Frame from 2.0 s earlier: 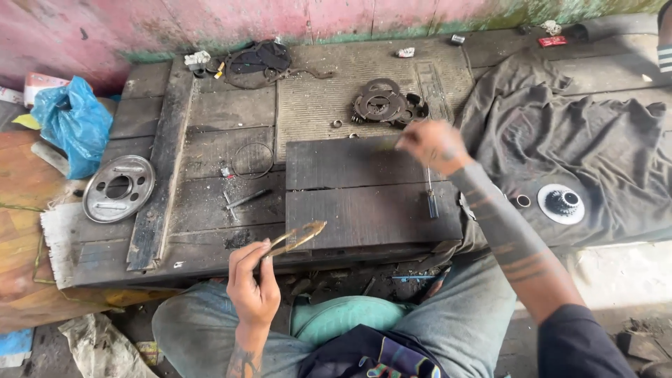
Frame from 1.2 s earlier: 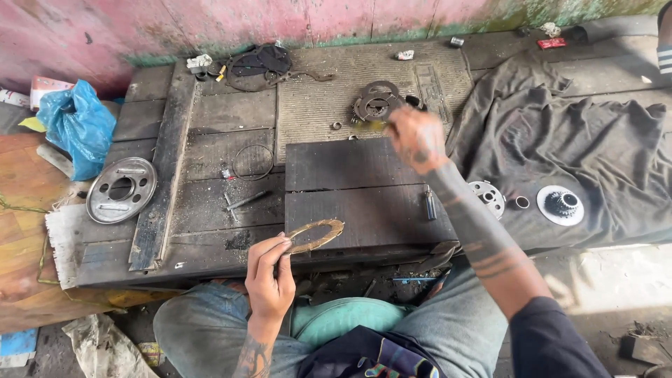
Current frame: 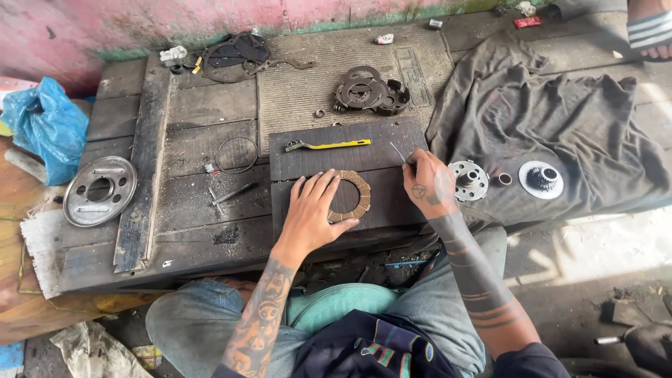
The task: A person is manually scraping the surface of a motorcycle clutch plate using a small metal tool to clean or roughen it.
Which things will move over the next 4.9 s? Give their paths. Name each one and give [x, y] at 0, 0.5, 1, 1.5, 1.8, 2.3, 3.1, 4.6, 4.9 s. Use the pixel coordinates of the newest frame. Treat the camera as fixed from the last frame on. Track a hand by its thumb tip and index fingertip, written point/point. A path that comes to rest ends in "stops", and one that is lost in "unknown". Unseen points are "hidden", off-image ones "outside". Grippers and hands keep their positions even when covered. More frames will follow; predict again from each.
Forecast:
small dark-handled screwdriver: [407, 164] [391, 187] [384, 187] [385, 180] [388, 174] [390, 169] stops
right hand: [407, 165]/[414, 164] [377, 179]/[374, 178] [370, 182]/[364, 180] [370, 178]/[365, 176] [369, 178]/[365, 176] [372, 179]/[363, 176] [376, 177]/[365, 173] stops

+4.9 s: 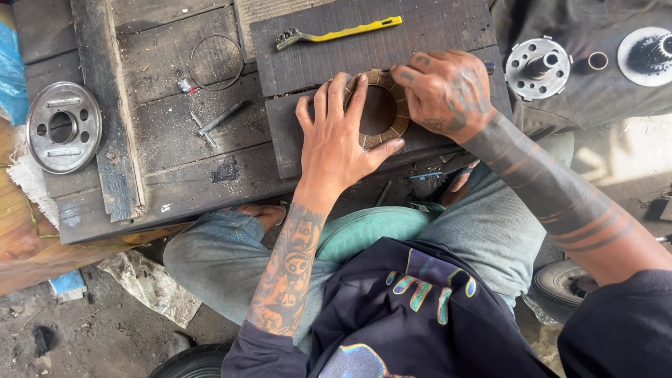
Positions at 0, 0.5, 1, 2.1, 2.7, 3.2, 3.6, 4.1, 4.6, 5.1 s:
brown ring-shaped clutch friction plate: [374, 109] [374, 108] [375, 108] [373, 108] [372, 106] [376, 118] [363, 131] [363, 131] [367, 128] [355, 124]
small dark-handled screwdriver: [441, 71] [442, 71] [443, 68] [441, 68] [439, 68] [438, 59] [423, 75] [423, 70] [436, 60] [424, 57]
left hand: [401, 142]/[363, 77] [400, 143]/[363, 80] [400, 141]/[364, 78] [400, 141]/[362, 77] [396, 141]/[360, 78] [387, 126]/[356, 73] [371, 88]/[363, 87] [353, 91]/[346, 85] [297, 136]/[295, 117] [364, 172]/[345, 145]
right hand: [415, 79]/[402, 73] [417, 78]/[403, 74] [413, 80]/[401, 75] [413, 80]/[402, 76] [411, 77]/[399, 73] [435, 57]/[428, 54] [419, 73]/[414, 70] [421, 70]/[415, 68] [432, 61]/[425, 58] [421, 53]/[412, 53]

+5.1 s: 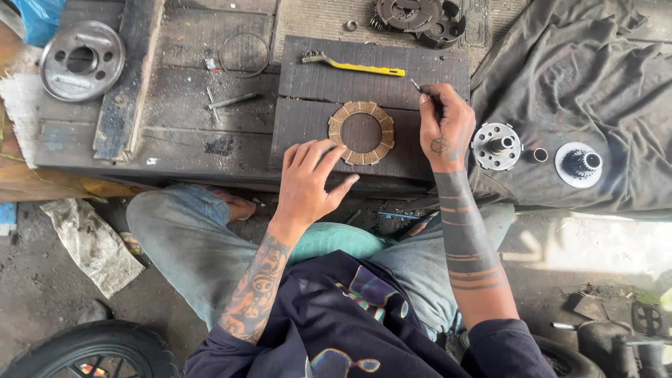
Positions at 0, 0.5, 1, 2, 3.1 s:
small dark-handled screwdriver: [429, 99] [400, 132] [403, 127] [386, 118] [386, 109]
left hand: [356, 175]/[347, 147] [347, 173]/[339, 149] [349, 172]/[339, 149] [344, 158]/[339, 150] [345, 159]/[340, 149]
right hand: [428, 95]/[421, 92] [368, 140]/[370, 141] [362, 148]/[372, 150] [364, 155]/[376, 149] [362, 148]/[376, 145]

